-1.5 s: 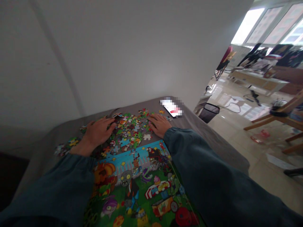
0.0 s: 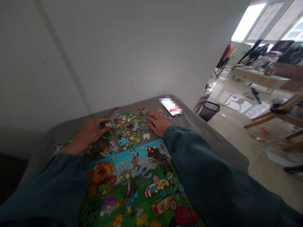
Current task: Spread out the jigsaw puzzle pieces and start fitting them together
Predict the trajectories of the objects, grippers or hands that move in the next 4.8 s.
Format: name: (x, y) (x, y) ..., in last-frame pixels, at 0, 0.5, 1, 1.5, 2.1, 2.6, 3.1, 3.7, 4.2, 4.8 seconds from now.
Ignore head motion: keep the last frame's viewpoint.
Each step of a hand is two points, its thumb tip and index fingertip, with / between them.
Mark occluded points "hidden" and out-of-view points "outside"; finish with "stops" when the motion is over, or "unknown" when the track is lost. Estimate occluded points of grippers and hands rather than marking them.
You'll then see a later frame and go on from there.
left hand: (111, 125)/(110, 120) (104, 121)/(105, 120) (113, 124)/(115, 123) (108, 117)/(109, 118) (114, 120)/(114, 122) (101, 106)/(105, 106) (106, 146)/(104, 135) (119, 126)/(117, 117) (104, 134)/(101, 124) (106, 139)/(101, 128)
right hand: (148, 123)/(146, 119) (148, 123)/(146, 118) (146, 140)/(145, 135) (145, 132)/(146, 133) (145, 132)/(147, 133) (141, 144)/(135, 134) (139, 147)/(142, 134) (137, 151)/(134, 134) stops

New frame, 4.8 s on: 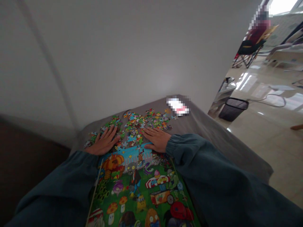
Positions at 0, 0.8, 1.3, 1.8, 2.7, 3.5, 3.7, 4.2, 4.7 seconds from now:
left hand: (119, 136)/(116, 127) (120, 133)/(115, 125) (120, 128)/(114, 121) (103, 132)/(100, 127) (128, 131)/(125, 122) (105, 128)/(111, 124) (113, 141)/(112, 134) (123, 140)/(117, 130) (120, 140)/(120, 131)
right hand: (143, 148)/(141, 134) (143, 148)/(141, 134) (143, 148)/(142, 134) (143, 148)/(142, 134) (144, 148)/(142, 134) (143, 147)/(143, 135) (142, 149)/(140, 135) (141, 150)/(138, 138) (140, 148)/(138, 139)

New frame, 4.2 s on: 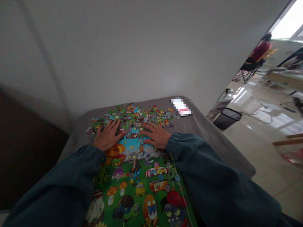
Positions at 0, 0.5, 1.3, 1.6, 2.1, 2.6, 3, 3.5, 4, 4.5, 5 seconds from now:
pile of colorful jigsaw pieces: (130, 119) (130, 119) (128, 119) (126, 120) (120, 119) (124, 119) (123, 119) (124, 120) (122, 119) (122, 121) (121, 122)
left hand: (125, 130)/(119, 121) (122, 130)/(123, 122) (122, 133)/(124, 123) (123, 134)/(125, 124) (124, 135)/(126, 125) (124, 134)/(126, 125) (124, 134)/(126, 125) (125, 134)/(126, 126) (124, 134)/(126, 126) (108, 125)/(108, 119) (107, 125)/(104, 120)
right hand: (143, 142)/(140, 131) (142, 140)/(140, 132) (156, 123)/(161, 114) (154, 116)/(161, 108) (131, 118)/(132, 109) (147, 112)/(147, 107) (143, 110)/(144, 104) (141, 112)/(146, 104) (128, 117)/(131, 108) (122, 118)/(122, 110) (122, 119)/(126, 112)

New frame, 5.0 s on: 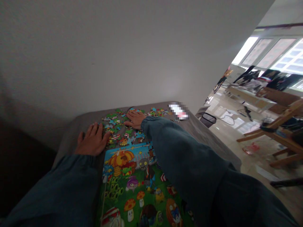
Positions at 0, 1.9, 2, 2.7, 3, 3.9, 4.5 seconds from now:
pile of colorful jigsaw pieces: (123, 127) (137, 121) (136, 121) (134, 124) (134, 123) (136, 122) (136, 119)
right hand: (124, 123)/(126, 116) (161, 142)/(152, 142) (160, 142)/(152, 142) (160, 142)/(152, 140) (156, 132)/(152, 122) (160, 132)/(159, 119) (160, 127)/(161, 117)

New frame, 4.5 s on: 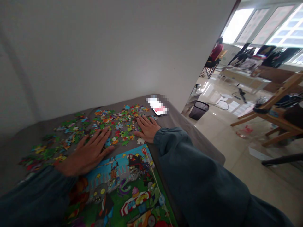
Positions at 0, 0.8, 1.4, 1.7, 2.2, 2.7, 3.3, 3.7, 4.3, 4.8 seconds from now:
pile of colorful jigsaw pieces: (95, 130) (97, 129) (99, 129) (103, 129) (99, 124) (108, 128) (101, 131) (99, 132) stops
left hand: (112, 147)/(110, 132) (112, 142)/(109, 128) (103, 147)/(100, 132) (105, 136)/(105, 128) (130, 118)/(126, 111) (113, 116)/(108, 108) (90, 128)/(84, 120) (86, 137)/(82, 125) (94, 141)/(89, 128) (101, 146)/(101, 132)

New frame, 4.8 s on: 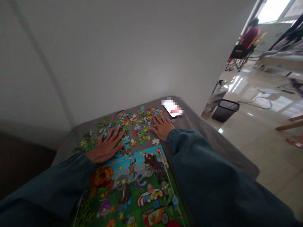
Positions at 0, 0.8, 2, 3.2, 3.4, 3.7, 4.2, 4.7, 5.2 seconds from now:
pile of colorful jigsaw pieces: (121, 131) (122, 128) (121, 132) (99, 142) stops
smartphone with lit screen: (172, 108) (172, 108) (172, 108) (170, 108) (171, 108) (173, 106) (171, 108) (166, 109) (166, 109)
left hand: (123, 143)/(123, 131) (134, 142)/(132, 130) unknown

